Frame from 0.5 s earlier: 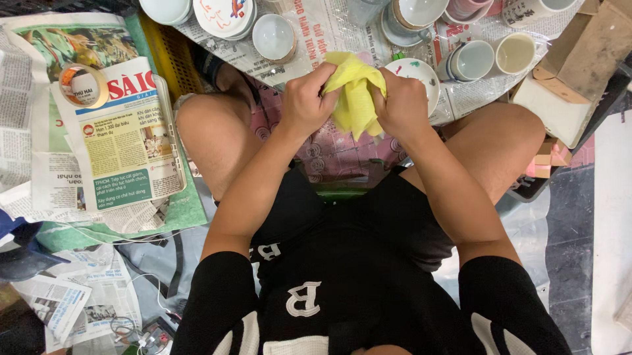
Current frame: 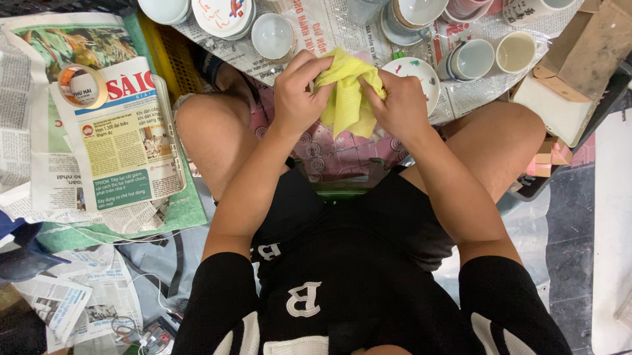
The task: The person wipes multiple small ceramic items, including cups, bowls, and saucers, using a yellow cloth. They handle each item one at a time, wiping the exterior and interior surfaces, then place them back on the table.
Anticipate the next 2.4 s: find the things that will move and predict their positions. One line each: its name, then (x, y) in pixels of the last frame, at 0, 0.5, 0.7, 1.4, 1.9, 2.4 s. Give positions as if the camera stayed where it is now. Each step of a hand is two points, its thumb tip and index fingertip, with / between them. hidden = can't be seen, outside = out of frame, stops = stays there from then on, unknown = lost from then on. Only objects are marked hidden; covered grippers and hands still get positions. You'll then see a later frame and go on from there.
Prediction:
yellow cloth: (349, 92) (349, 90) (356, 86) (358, 77) (356, 120) (396, 110)
small blue-green ceramic cup: hidden hidden hidden (320, 69) (252, 37) (252, 37)
left hand: (331, 78)/(329, 60) (352, 101)/(360, 87) (371, 130)/(377, 105) (305, 75)/(300, 89) (252, 50)/(262, 69) (238, 52)/(243, 76)
right hand: (361, 82)/(365, 79) (364, 90)/(370, 86) (365, 93)/(372, 74) (389, 70)/(388, 61) (375, 94)/(358, 90) (412, 74)/(432, 85)

